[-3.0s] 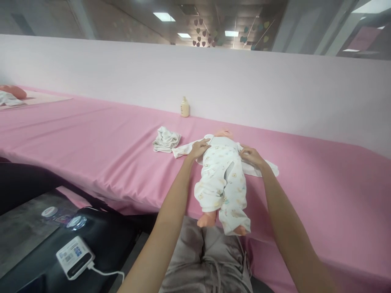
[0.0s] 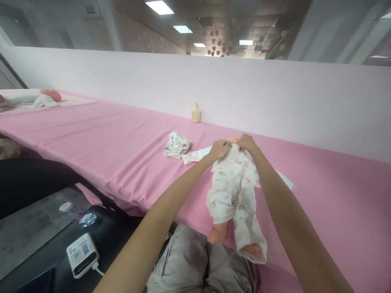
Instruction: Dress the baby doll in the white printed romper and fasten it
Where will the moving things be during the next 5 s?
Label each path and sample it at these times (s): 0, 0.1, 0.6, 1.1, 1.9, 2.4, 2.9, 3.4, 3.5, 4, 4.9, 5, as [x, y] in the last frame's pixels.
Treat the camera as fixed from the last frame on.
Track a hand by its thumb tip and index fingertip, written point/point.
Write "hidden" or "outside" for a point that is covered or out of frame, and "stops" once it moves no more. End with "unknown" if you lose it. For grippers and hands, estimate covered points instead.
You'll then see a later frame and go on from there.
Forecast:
white printed baby top: [235, 161] [233, 161] [232, 163] [233, 163] [229, 167] stops
left hand: [230, 144]/[232, 150] [229, 138]/[231, 143] [233, 145]/[234, 145] [233, 144]/[235, 145] [231, 145]/[232, 142] unknown

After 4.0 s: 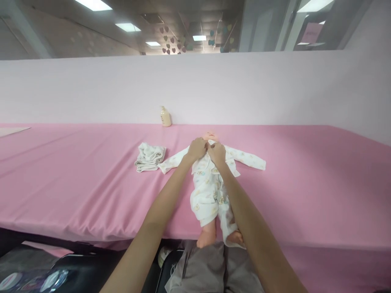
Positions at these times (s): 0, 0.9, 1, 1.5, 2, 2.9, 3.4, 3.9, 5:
left hand: [206, 147]/[209, 149] [210, 148]/[212, 144] [209, 149]/[212, 143] [210, 150]/[212, 143] [211, 151]/[213, 145] [211, 151]/[210, 144] [212, 150]/[210, 145] [210, 155]/[208, 154] [211, 157]/[214, 153]
right hand: [209, 144]/[208, 151] [216, 149]/[211, 148] [215, 149]/[211, 148] [216, 150]/[212, 148] [216, 150]/[212, 149] [214, 151]/[212, 152] [215, 151]/[215, 153] [216, 150]/[216, 153] [219, 156]/[217, 158]

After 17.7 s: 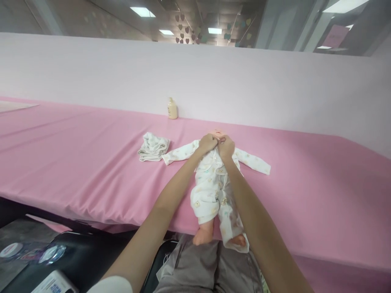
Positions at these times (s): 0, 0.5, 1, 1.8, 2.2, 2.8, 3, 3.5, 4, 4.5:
left hand: [215, 141]/[216, 146] [216, 139]/[217, 141] [219, 139]/[220, 140] [215, 149]/[218, 142] [217, 147]/[221, 138] [222, 148]/[227, 138] [221, 150]/[226, 143] [217, 160]/[222, 149] [217, 158]/[221, 147] [217, 156]/[223, 146]
right hand: [220, 141]/[219, 139] [219, 149]/[222, 136] unknown

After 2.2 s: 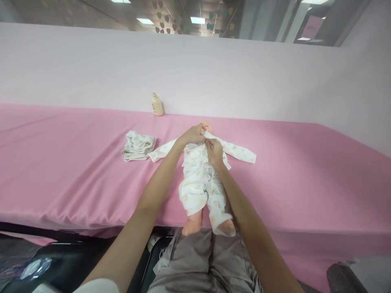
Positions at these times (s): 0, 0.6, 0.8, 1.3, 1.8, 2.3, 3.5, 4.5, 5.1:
white printed baby top: [201, 151] [203, 152] [203, 151] [202, 154] [201, 153] [201, 153] [201, 154] [218, 147] [219, 145]
left hand: [203, 141]/[206, 131] [207, 141]/[212, 131] [207, 143]/[212, 136] [203, 153]/[208, 142] [202, 151]/[207, 140] [202, 149]/[209, 139] [202, 152]/[209, 148] [168, 130]/[168, 117] [207, 160]/[208, 142]
right hand: [207, 141]/[203, 141] [209, 143]/[206, 144] [207, 149]/[203, 148] [204, 152]/[203, 153] [205, 150]/[205, 152] [206, 149]/[206, 151] [204, 153]/[207, 150] [265, 147]/[259, 144] [210, 151]/[214, 140]

